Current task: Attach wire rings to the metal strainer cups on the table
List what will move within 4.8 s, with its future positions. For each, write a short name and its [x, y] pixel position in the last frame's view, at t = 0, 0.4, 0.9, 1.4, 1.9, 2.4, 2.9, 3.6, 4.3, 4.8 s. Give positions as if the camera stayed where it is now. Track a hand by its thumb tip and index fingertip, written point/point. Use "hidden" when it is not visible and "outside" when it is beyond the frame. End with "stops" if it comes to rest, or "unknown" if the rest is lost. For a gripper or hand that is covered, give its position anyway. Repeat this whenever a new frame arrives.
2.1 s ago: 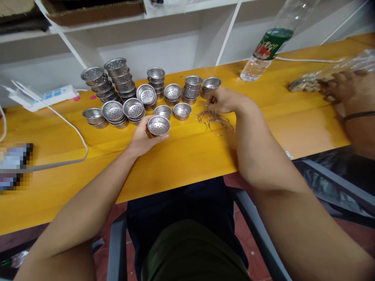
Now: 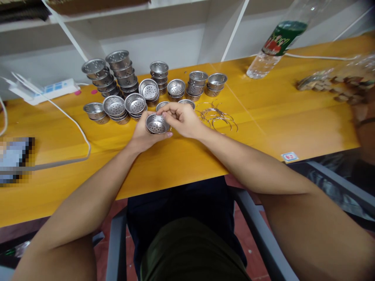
thin wire ring: [163, 116] [164, 112] [165, 112] [165, 112] [161, 117] [163, 123] [162, 123] [165, 117] hidden hidden
left hand: [173, 137]/[156, 117] [174, 135]/[156, 118] [173, 134]/[157, 114] [174, 136]/[158, 111] [169, 129]/[158, 115] [170, 134]/[160, 116] [167, 133]/[158, 115] [167, 129]/[152, 113] [166, 128]/[151, 112] [168, 131]/[153, 112]
right hand: [160, 116]/[156, 117] [161, 113]/[155, 112] [161, 112]/[154, 110] [162, 113]/[155, 111] [159, 118]/[158, 119] [163, 131]/[165, 123] [162, 133]/[165, 124] [165, 121]/[160, 115] [163, 126]/[161, 120] [165, 130]/[160, 126]

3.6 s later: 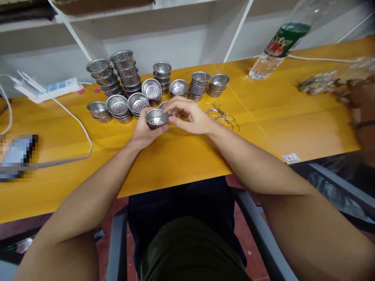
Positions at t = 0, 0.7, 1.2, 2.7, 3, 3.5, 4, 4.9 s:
metal strainer cup: [156, 119] [155, 118] [157, 119] [220, 75] stops
metal strainer cup: [190, 104] [190, 104] [190, 104] [190, 104] [190, 104] [189, 107] [185, 94] [165, 122]
left hand: [169, 128]/[154, 112] [168, 127]/[153, 112] [169, 130]/[155, 111] [169, 130]/[161, 113] [169, 130]/[161, 114] [169, 130]/[161, 114] [169, 131]/[160, 113] [174, 137]/[161, 116]
right hand: [168, 120]/[163, 115] [165, 125]/[163, 119] [167, 129]/[162, 125] [219, 84]/[221, 79] [219, 75]/[221, 69] [180, 115]/[179, 107] [180, 112]/[183, 105] [208, 111]/[208, 111]

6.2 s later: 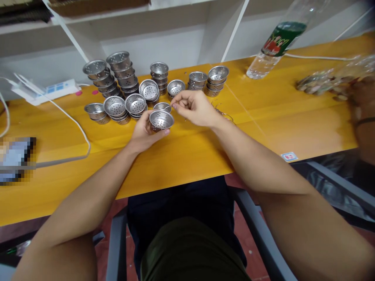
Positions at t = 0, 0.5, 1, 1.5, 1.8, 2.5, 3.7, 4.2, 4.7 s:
thin wire ring: [171, 107] [167, 111] [167, 114] [164, 117] [164, 122] [164, 124] [164, 123] [168, 115] hidden
left hand: [169, 134]/[160, 114] [169, 135]/[161, 116] [170, 135]/[161, 111] [172, 132]/[162, 116] [170, 130]/[161, 117] [172, 133]/[161, 116] [171, 133]/[161, 114] [170, 132]/[156, 108] [167, 132]/[154, 108]
right hand: [164, 108]/[172, 109] [165, 115]/[167, 113] [168, 118]/[164, 113] [162, 117]/[162, 118] [164, 127]/[166, 123] [163, 133]/[167, 124] [163, 130]/[166, 123] [165, 117]/[166, 112] [164, 119]/[162, 119]

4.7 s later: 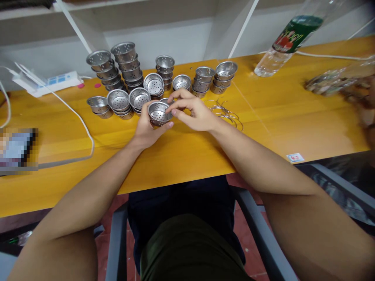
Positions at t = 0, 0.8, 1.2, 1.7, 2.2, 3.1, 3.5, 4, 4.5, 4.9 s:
metal strainer cup: [159, 113] [228, 42] [206, 64] stops
metal strainer cup: [165, 101] [165, 101] [165, 101] [165, 101] [169, 108] [164, 116] [164, 117] [165, 116] [162, 117] [160, 118]
thin wire ring: hidden hidden hidden hidden hidden [207, 109] [200, 103] [178, 103] [182, 100] [184, 98]
left hand: [171, 128]/[158, 103] [172, 126]/[159, 104] [171, 125]/[160, 104] [171, 126]/[160, 107] stops
right hand: [168, 114]/[166, 115] [217, 62]/[221, 60] [202, 73]/[204, 71] [190, 87]/[188, 80] [172, 119]/[177, 115] [203, 108]/[210, 108] [195, 100]/[196, 100] [176, 109]/[176, 105] [176, 99]/[182, 100] [176, 96]/[181, 94]

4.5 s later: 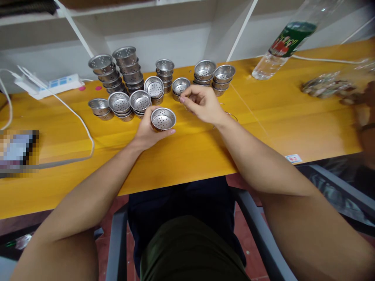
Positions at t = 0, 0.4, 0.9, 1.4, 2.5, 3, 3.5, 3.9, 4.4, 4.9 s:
thin wire ring: [182, 102] [184, 101] [180, 101] [175, 109] [169, 116] [170, 122] [170, 123] [170, 123] hidden hidden
left hand: [175, 133]/[160, 110] [175, 134]/[160, 111] [174, 131]/[161, 108] [175, 133]/[160, 108] [178, 132]/[166, 115] [177, 133]/[164, 117] [176, 132]/[163, 116] [177, 132]/[164, 116] [173, 126]/[159, 111] [174, 128]/[159, 112]
right hand: [176, 102]/[182, 102] [176, 99]/[181, 96] [174, 106]/[177, 101] [170, 117]/[171, 110] [166, 117]/[167, 118] [169, 126]/[172, 121] [169, 127]/[172, 122] [168, 129]/[173, 123] [171, 116]/[166, 110] [171, 127]/[165, 126]

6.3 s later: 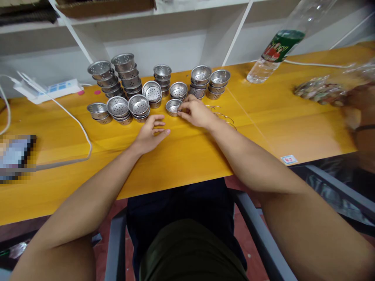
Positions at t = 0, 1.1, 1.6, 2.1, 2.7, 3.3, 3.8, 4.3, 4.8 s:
stack of metal strainer cups: [162, 73] [162, 73] [163, 72] [175, 55] [172, 112] [174, 115] [184, 109] [182, 116] [180, 108]
stack of metal strainer cups: [164, 87] [164, 87] [163, 86] [165, 77] [162, 125] [164, 126] [165, 127] [161, 122] [162, 122]
left hand: [170, 133]/[164, 120] [169, 133]/[164, 121] [169, 134]/[166, 122] [168, 128]/[156, 108] [172, 134]/[163, 116] [172, 136]/[166, 126] [174, 136]/[166, 124] [171, 130]/[159, 117] [171, 129]/[158, 113]
right hand: [176, 114]/[176, 113] [171, 84]/[164, 75] [167, 83]/[164, 83] [181, 85]/[183, 82] [159, 121]/[171, 119] [162, 128]/[173, 121] [172, 117]/[182, 114] [170, 123]/[181, 120] [170, 117]/[175, 115]

